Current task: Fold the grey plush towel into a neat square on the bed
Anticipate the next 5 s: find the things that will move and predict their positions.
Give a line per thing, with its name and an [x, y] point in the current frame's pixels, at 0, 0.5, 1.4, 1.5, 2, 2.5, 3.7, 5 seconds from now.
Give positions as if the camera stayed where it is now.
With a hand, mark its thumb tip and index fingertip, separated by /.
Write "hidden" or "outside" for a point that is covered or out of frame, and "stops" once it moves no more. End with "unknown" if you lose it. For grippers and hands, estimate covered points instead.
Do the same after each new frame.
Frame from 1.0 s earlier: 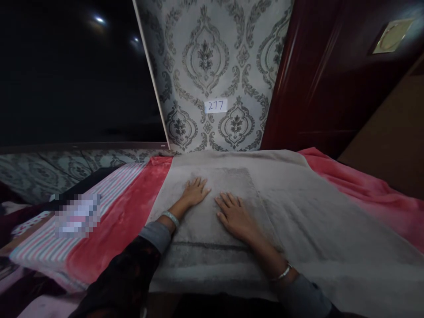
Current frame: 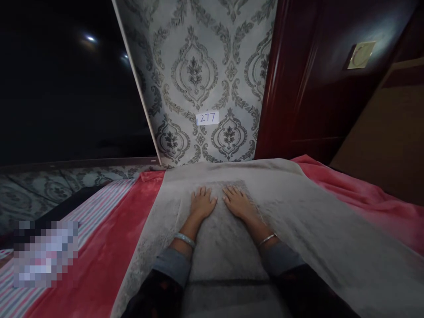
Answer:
left hand: [216, 197]/[210, 189] [199, 203]/[193, 194] [213, 256]/[209, 231] [202, 258]/[198, 234] [239, 278]/[236, 247] [211, 283]/[205, 253] [218, 255]/[213, 231] [221, 223]/[214, 206]
right hand: [225, 198]/[223, 189] [227, 200]/[226, 191] [246, 251]/[239, 231] [256, 255]/[248, 234] [254, 256]/[243, 235] [255, 264]/[245, 244] [230, 247]/[224, 228] [226, 219]/[225, 204]

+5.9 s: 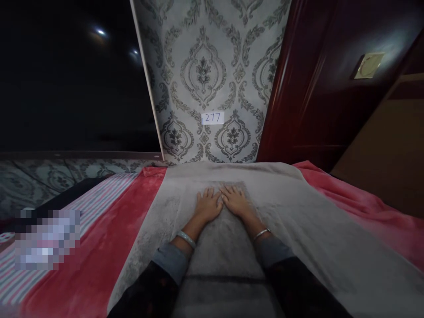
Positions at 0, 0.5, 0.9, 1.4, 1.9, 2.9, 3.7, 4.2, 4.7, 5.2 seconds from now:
left hand: [221, 202]/[220, 192] [200, 195]/[194, 188] [200, 191]/[195, 185] [201, 191]/[196, 184] [201, 191]/[197, 184] [204, 249]/[205, 229] [203, 271]/[205, 246] [219, 277]/[220, 250] [217, 273]/[226, 259] [223, 263]/[224, 237]
right hand: [223, 195]/[219, 187] [223, 196]/[221, 188] [223, 196]/[220, 188] [223, 195]/[222, 186] [225, 195]/[227, 187] [248, 247]/[244, 229] [276, 252]/[270, 233] [275, 246]/[267, 231] [280, 259]/[272, 245] [242, 259]/[237, 236]

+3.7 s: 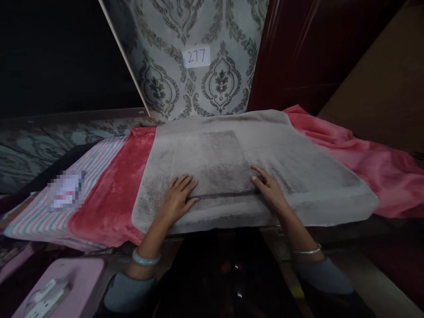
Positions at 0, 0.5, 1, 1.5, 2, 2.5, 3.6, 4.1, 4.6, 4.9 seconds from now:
left hand: [196, 197]/[197, 182] [208, 198]/[208, 183] [207, 195]/[213, 186] [212, 190]/[211, 174] [202, 188]/[208, 184] [210, 194]/[212, 190] [211, 189]/[215, 189] [196, 192]/[199, 190] [206, 191]/[208, 189] [238, 186]/[238, 183]
right hand: [251, 177]/[249, 167] [250, 171]/[246, 164] [253, 180]/[249, 174] [226, 186]/[222, 173] [233, 187]/[225, 178] [236, 187]/[226, 180] [239, 186]/[232, 186] [246, 186]/[240, 185] [245, 187]/[240, 188] [255, 178]/[252, 181]

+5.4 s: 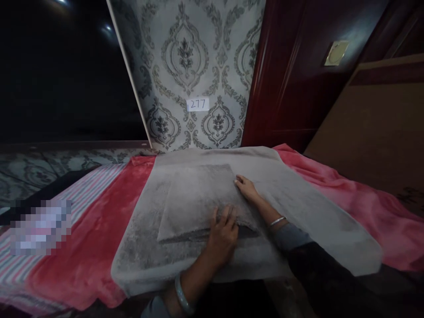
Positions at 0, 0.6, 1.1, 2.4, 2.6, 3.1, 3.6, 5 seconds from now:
left hand: [237, 229]/[234, 230] [240, 231]/[240, 233] [226, 234]/[229, 224] [192, 225]/[186, 207] [178, 222]/[176, 210] [203, 194]/[201, 183] [190, 189]/[180, 184] [182, 195]/[179, 185]
right hand: [235, 181]/[234, 176] [230, 175]/[232, 176] [238, 183]/[236, 175] [218, 224]/[212, 207] [221, 223]/[214, 207] [214, 195]/[212, 183] [217, 192]/[218, 183] [232, 196]/[230, 186]

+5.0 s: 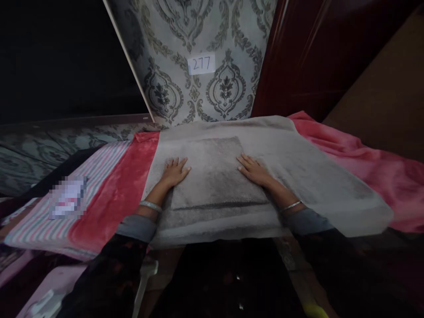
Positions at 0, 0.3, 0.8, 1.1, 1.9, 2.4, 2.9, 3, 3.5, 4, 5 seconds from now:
left hand: [189, 167]/[185, 158] [202, 181]/[200, 167] [194, 208]/[190, 191] [189, 208]/[187, 193] [224, 206]/[222, 190] [223, 203]/[221, 186] [214, 203]/[218, 190] [214, 204]/[219, 190] [215, 203]/[213, 186] [196, 195]/[191, 180] [184, 195]/[182, 183]
right hand: [239, 167]/[237, 158] [239, 181]/[236, 169] [243, 205]/[239, 188] [256, 207]/[253, 190] [257, 187]/[255, 174] [255, 183]/[253, 171] [258, 188]/[261, 176] [257, 189]/[260, 175] [247, 185]/[244, 169] [233, 195]/[230, 181] [240, 193]/[243, 198]

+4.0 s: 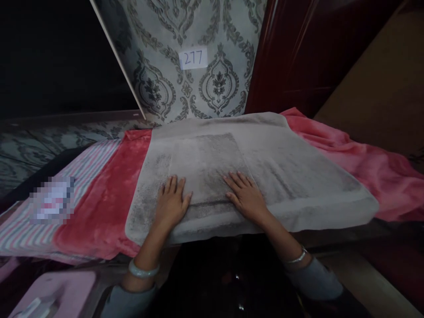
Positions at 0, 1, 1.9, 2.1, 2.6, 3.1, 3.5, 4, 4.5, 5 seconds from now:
left hand: [189, 193]/[184, 179] [177, 194]/[174, 183] [177, 198]/[183, 185] [178, 193]/[182, 185] [201, 178]/[196, 164] [203, 153]/[199, 144] [194, 149]/[187, 145] [182, 165]/[182, 156] [211, 193]/[210, 178] [184, 200]/[181, 187]
right hand: [227, 193]/[223, 179] [233, 190]/[237, 195] [224, 196]/[219, 180] [226, 194]/[221, 182] [216, 172]/[216, 160] [215, 149]/[216, 141] [213, 151]/[214, 144] [226, 164]/[223, 154] [218, 189]/[214, 175] [241, 201]/[233, 187]

